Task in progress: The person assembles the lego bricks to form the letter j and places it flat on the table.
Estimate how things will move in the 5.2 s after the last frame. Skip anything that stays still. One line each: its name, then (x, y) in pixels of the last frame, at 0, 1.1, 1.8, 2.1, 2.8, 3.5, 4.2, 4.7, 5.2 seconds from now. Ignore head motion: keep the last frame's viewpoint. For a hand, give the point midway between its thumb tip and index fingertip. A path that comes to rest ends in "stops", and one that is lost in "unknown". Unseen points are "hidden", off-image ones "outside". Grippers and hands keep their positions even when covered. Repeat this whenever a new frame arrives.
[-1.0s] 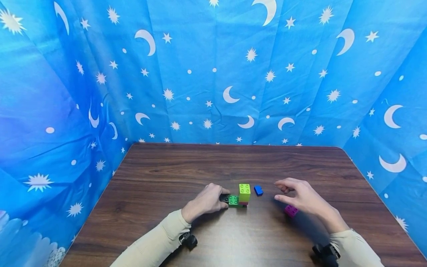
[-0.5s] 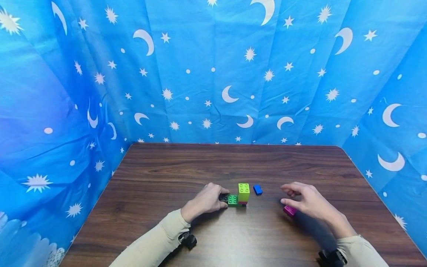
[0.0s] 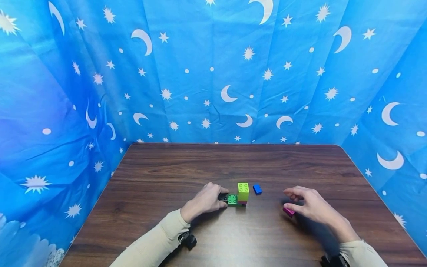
pink square lego brick: (289, 211) (290, 207) (290, 208) (286, 205) (278, 195) (271, 186) (265, 181) (259, 179) (255, 177)
right hand: (286, 198) (290, 205) (289, 206) (287, 202) (279, 195) (271, 187) (265, 181) (260, 179) (255, 178)

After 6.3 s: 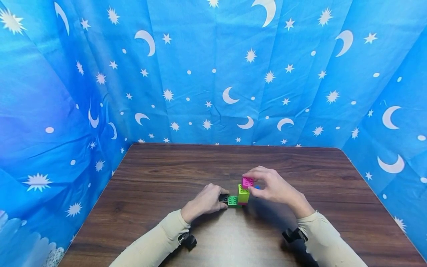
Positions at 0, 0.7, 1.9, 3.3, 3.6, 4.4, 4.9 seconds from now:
pink square lego brick: (248, 182) (245, 185) (245, 186) (245, 186) (245, 186) (244, 178) (244, 174)

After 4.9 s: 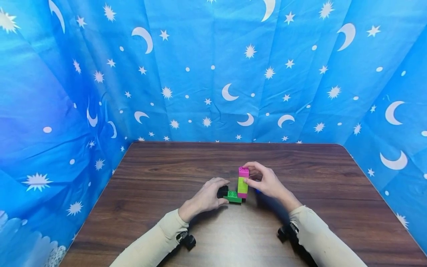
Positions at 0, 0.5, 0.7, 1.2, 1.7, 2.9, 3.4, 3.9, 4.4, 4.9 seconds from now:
left hand: (232, 191) (231, 190) (230, 191) (230, 193) (231, 195) (231, 199) stops

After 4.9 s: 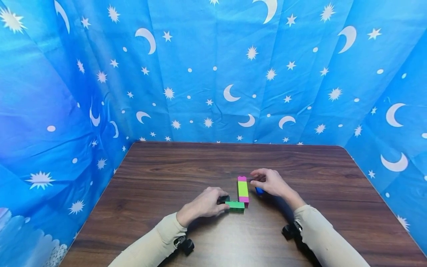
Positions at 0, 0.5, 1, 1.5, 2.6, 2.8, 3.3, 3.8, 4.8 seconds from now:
small blue lego brick: (260, 191) (260, 191) (259, 188) (259, 188) (255, 185) (253, 183) (250, 178) (247, 175) (242, 171)
right hand: (254, 178) (259, 181) (263, 186) (262, 188) (259, 185) (258, 183) (254, 177) (251, 174) (246, 170)

